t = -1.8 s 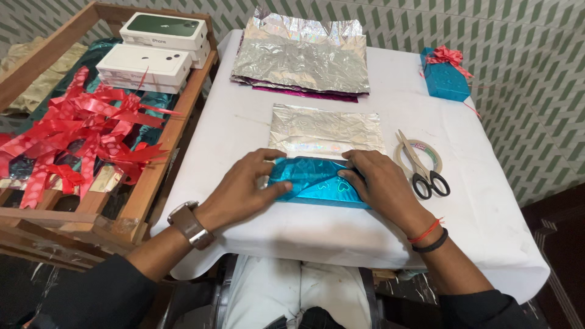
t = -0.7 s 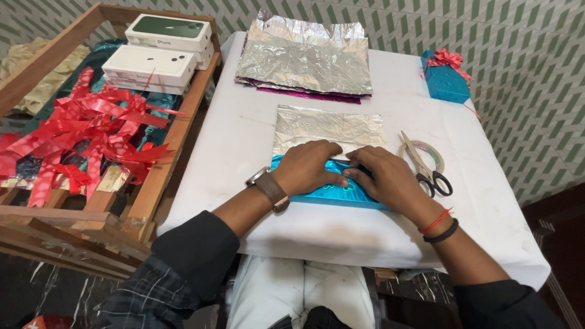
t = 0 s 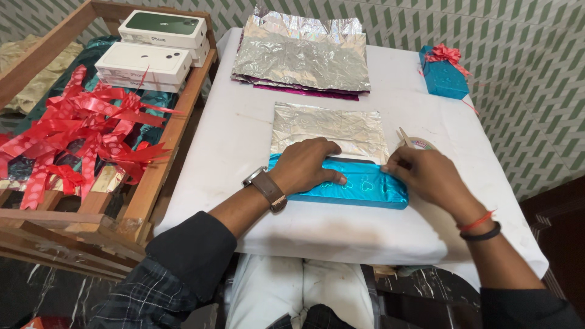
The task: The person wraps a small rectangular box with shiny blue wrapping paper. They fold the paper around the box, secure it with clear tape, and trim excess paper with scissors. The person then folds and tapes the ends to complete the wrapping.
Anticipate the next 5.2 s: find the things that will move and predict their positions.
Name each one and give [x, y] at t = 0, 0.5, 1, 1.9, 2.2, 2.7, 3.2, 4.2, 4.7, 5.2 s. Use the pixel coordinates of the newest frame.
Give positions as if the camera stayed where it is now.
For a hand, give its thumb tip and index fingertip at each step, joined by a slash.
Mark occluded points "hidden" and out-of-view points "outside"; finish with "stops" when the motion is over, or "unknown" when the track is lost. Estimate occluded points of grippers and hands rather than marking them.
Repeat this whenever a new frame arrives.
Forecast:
shiny blue wrapping paper with silver backing: [333, 160] [332, 160] [332, 158] [329, 157] [324, 160] [319, 160] [324, 158] [329, 159] stops
left hand: [344, 185]/[336, 153] [341, 176]/[336, 153] [336, 165]/[337, 155] [327, 161]/[333, 157] [304, 157]/[301, 156] [376, 174]/[362, 140] [340, 164]/[333, 154] [337, 159]/[324, 155] stops
right hand: [388, 170]/[396, 170] [320, 242]/[339, 187] [337, 198]/[346, 159] [342, 155]/[346, 157] [340, 151]/[347, 156] [344, 159]/[346, 150] [343, 144]/[342, 142] [358, 165]/[361, 161] [341, 203]/[359, 165] [339, 209]/[378, 159]

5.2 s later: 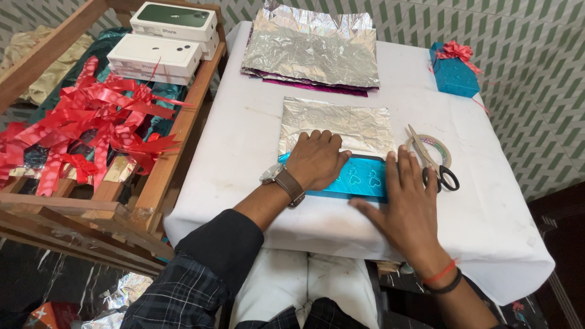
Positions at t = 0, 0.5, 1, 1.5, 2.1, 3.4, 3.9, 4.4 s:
black-handled scissors: [431, 162] [431, 162] [431, 162] [431, 162] [431, 162] [415, 144] [429, 152] [431, 157]
roll of clear tape: [429, 154] [429, 154] [429, 154] [429, 154] [429, 154] [429, 154] [420, 152] [408, 143]
left hand: [347, 154]/[335, 150] [347, 154]/[334, 149] [320, 140]/[313, 120] [400, 148]/[378, 128] [336, 142]/[315, 104] [360, 136]/[352, 126] [363, 139]/[355, 134] [368, 142]/[358, 131]
right hand: [350, 204]/[390, 155] [338, 212]/[361, 161] [342, 203]/[364, 162] [345, 202]/[359, 181] [345, 200]/[364, 162] [397, 162]/[409, 142] [420, 148]/[428, 139] [412, 158]/[414, 156]

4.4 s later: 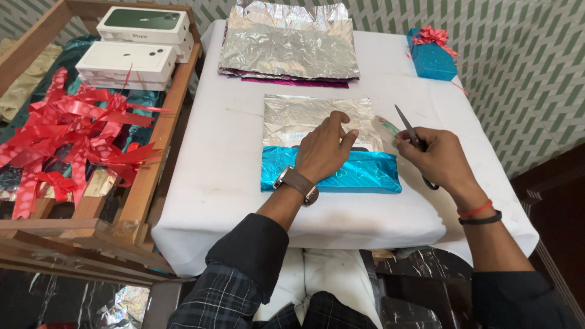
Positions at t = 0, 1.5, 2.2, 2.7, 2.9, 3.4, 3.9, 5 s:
black-handled scissors: [416, 143] [433, 151] [448, 154] [436, 152] [431, 152] [389, 157] [378, 155] [403, 155]
roll of clear tape: [393, 132] [379, 155] stops
right hand: [398, 145]/[400, 143] [417, 144]/[406, 144] [454, 136]/[433, 136] [445, 161]/[436, 137] [435, 158]/[430, 132] [420, 133]/[377, 132] [396, 138]/[364, 136] [380, 174]/[384, 157]

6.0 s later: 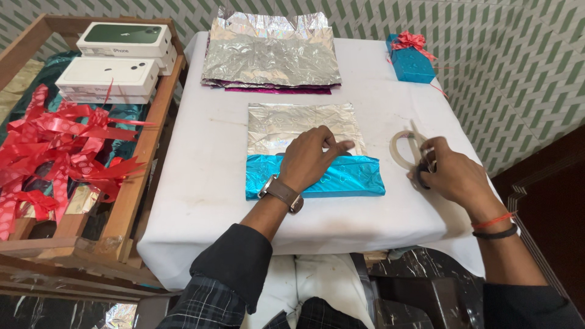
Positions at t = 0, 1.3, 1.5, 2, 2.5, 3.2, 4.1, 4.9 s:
left hand: [351, 144]/[329, 149] [354, 157]/[331, 138] [348, 149]/[330, 141] [320, 131]/[322, 125] [326, 153]/[321, 144] [308, 151]/[307, 153] stops
right hand: [416, 175]/[429, 147] [362, 156]/[356, 143] [372, 150]/[367, 137] [356, 125]/[344, 122] [347, 136]/[342, 124] [324, 152]/[324, 139] [323, 150]/[323, 149] [317, 156]/[319, 156]

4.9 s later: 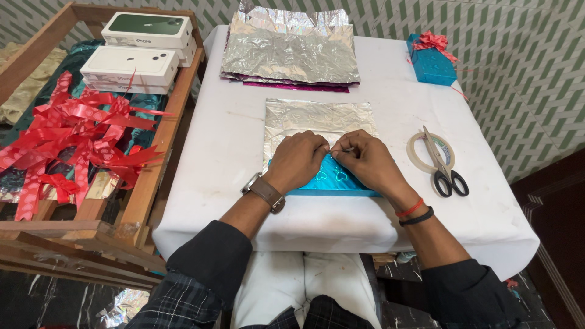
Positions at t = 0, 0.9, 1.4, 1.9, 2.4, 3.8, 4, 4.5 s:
left hand: [325, 148]/[323, 151] [322, 145]/[322, 146] [318, 145]/[323, 140] [318, 145]/[322, 140] [317, 144]/[323, 142] [322, 145]/[324, 145] [335, 152]/[323, 151] [336, 156]/[325, 146]
right hand: [334, 155]/[336, 155] [337, 145]/[339, 134] [334, 143]/[336, 133] [331, 143]/[332, 134] [333, 149]/[332, 141] [326, 98]/[331, 98] [328, 96]/[334, 95] [336, 89]/[342, 85]

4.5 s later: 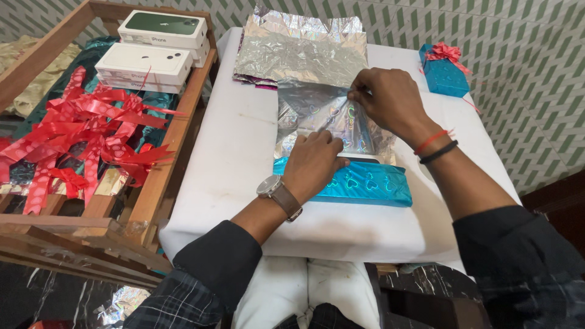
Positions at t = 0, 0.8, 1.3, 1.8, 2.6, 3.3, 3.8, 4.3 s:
shiny blue wrapping paper with silver backing: [340, 148] [341, 168] [337, 172] [335, 171] [334, 167] stops
left hand: [348, 163]/[337, 153] [353, 194]/[341, 173] [333, 205]/[332, 181] [326, 202]/[321, 182] [278, 131]/[293, 115] [266, 143]/[266, 133] [330, 188]/[337, 178] [332, 187]/[335, 182]
right hand: [351, 96]/[357, 92] [368, 133]/[370, 127] [360, 182]/[361, 174] [346, 205]/[349, 199] [342, 195]/[345, 193] [343, 194]/[346, 192] [344, 193]/[349, 189] [398, 167]/[384, 139]

